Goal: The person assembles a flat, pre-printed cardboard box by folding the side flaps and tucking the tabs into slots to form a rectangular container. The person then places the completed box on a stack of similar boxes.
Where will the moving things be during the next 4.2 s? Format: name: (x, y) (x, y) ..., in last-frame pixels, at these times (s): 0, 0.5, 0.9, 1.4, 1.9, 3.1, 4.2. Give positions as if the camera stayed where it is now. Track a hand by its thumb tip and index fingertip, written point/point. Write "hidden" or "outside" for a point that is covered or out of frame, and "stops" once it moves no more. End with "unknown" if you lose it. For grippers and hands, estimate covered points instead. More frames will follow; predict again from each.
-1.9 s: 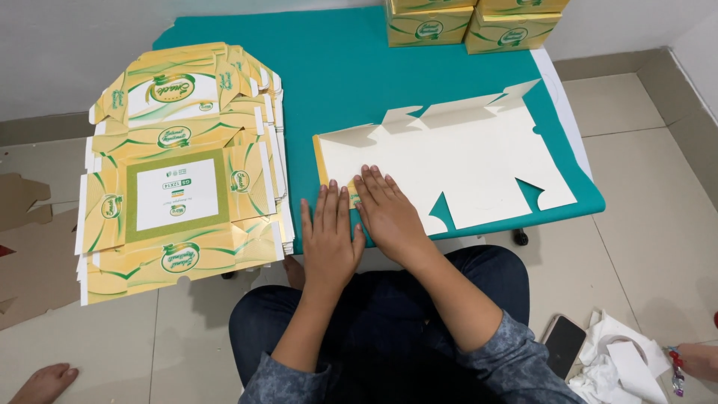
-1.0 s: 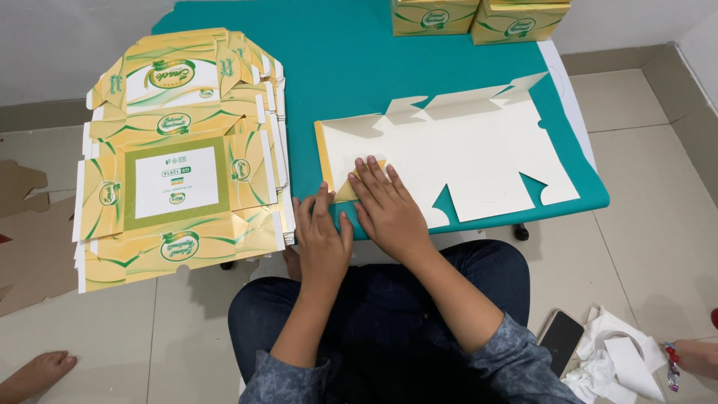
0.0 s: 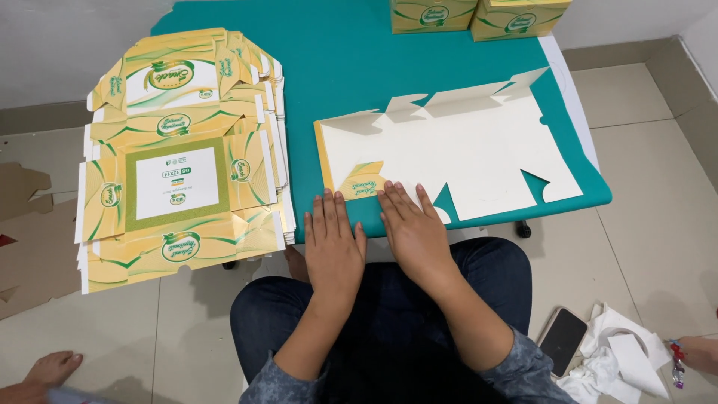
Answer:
yellow and green cardboard snack box: (444, 156) (444, 157) (445, 155) (438, 150) (432, 150) (425, 141) (420, 132)
left hand: (359, 222)/(339, 193) (360, 222)/(339, 194) (359, 223)/(339, 195) (400, 228)/(379, 188) (420, 233)/(387, 180) stops
right hand: (382, 215)/(379, 192) (380, 215)/(376, 193) (400, 236)/(399, 201) (417, 201)/(412, 175) (400, 185)/(396, 168) (480, 205)/(475, 175) (433, 184)/(436, 160)

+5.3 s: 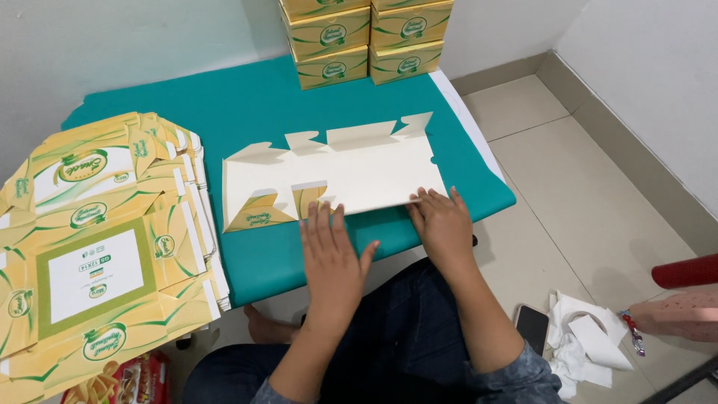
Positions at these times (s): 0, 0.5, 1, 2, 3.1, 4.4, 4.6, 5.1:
yellow and green cardboard snack box: (334, 174) (331, 173) (331, 174) (331, 171) (314, 154) stops
left hand: (378, 240)/(335, 203) (422, 240)/(398, 197) (435, 252)/(405, 195) (413, 221)/(389, 179) (371, 160)/(371, 149) (368, 161)/(364, 138) (351, 143)/(350, 124) (309, 194)/(297, 173)
right hand: (407, 206)/(413, 198) (405, 204)/(411, 197) (438, 214)/(432, 192) (430, 192)/(452, 159) (395, 153)/(387, 147) (375, 165)/(371, 150) (376, 166)/(370, 154) (373, 166)/(373, 157)

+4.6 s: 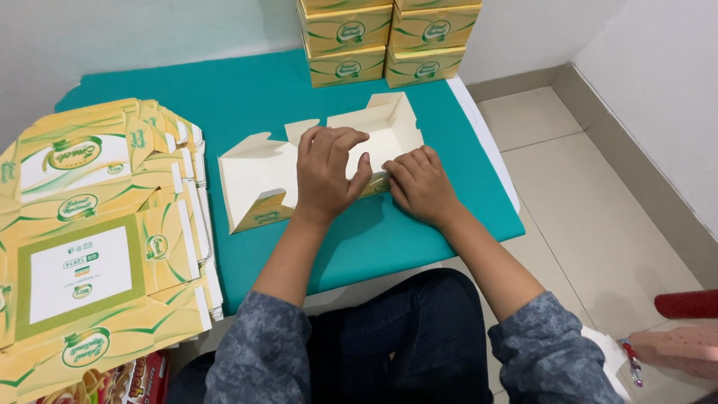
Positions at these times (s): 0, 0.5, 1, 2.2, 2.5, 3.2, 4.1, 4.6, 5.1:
yellow and green cardboard snack box: (328, 164) (325, 162) (329, 149) (353, 144) (339, 141) (338, 119) (331, 127) (328, 123) (318, 126)
left hand: (366, 155)/(367, 134) (317, 204)/(306, 181) (371, 173)/(371, 169) (352, 198)/(352, 193) (303, 176)/(293, 159) (307, 186)/(307, 173) (319, 177)/(318, 171) (322, 182)/(321, 170) (298, 174)/(292, 169)
right hand: (389, 177)/(384, 165) (385, 177)/(386, 168) (384, 182)/(386, 172) (441, 163)/(431, 133) (402, 181)/(388, 167) (361, 173)/(357, 157) (349, 167)/(346, 157) (339, 176)/(328, 160) (334, 180)/(325, 169)

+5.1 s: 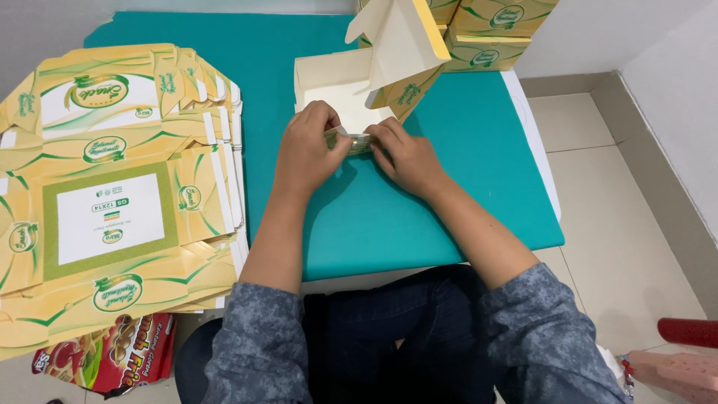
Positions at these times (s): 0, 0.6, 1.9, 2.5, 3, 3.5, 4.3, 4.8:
yellow and green cardboard snack box: (366, 85) (370, 86) (384, 119) (391, 139) (392, 141) (391, 140) (392, 141) (384, 131)
left hand: (339, 134)/(336, 129) (350, 131)/(352, 126) (336, 116)/(328, 83) (349, 129)/(337, 84) (351, 130)/(334, 79) (339, 123)/(328, 79) (338, 125)/(330, 84) (334, 121)/(332, 75)
right hand: (372, 145)/(366, 132) (374, 145)/(371, 131) (472, 101)/(450, 67) (448, 113)/(424, 95) (449, 117)/(428, 89) (449, 121)/(436, 84) (450, 122)/(435, 87) (437, 118)/(429, 79)

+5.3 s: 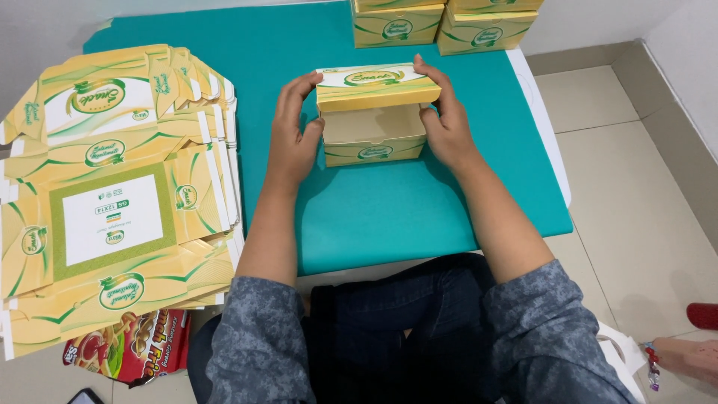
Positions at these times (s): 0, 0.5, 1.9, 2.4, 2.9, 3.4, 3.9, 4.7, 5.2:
yellow and green cardboard snack box: (375, 114) (367, 102) (360, 84) (360, 84) (365, 81) (362, 85) stops
left hand: (315, 120)/(322, 79) (318, 102)/(317, 84) (317, 99)/(321, 97) (323, 111)/(325, 106) (325, 104)/(322, 92) (327, 104)/(312, 92) (319, 103)/(315, 102) (322, 103)/(320, 108) (313, 105)/(302, 88)
right hand: (428, 110)/(415, 68) (424, 97)/(422, 74) (415, 96)/(417, 99) (408, 101)/(414, 103) (382, 128)/(391, 80) (397, 122)/(391, 78) (386, 129)/(378, 92) stops

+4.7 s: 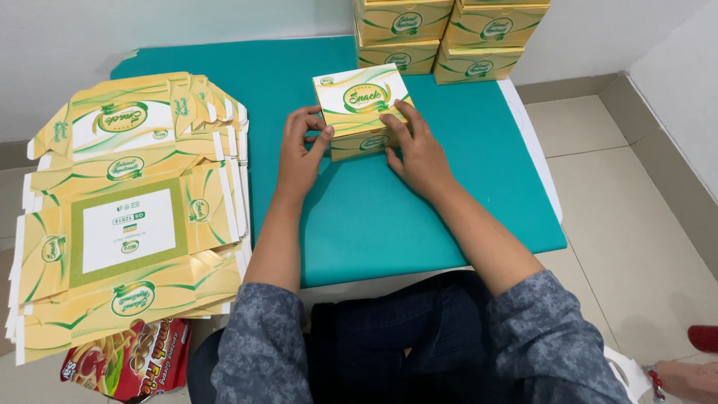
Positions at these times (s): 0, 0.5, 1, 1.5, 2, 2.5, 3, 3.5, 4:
yellow and green cardboard snack box: (363, 111) (363, 110) (362, 110) (360, 111) (362, 110) (366, 109) (364, 106) (384, 14) outside
left hand: (329, 125)/(326, 130) (320, 127)/(309, 111) (320, 135)/(314, 111) (315, 133)/(332, 138) (304, 129)/(312, 126) (314, 129)/(327, 151) (307, 134)/(319, 135) (326, 133)/(333, 152) (327, 131)/(330, 152)

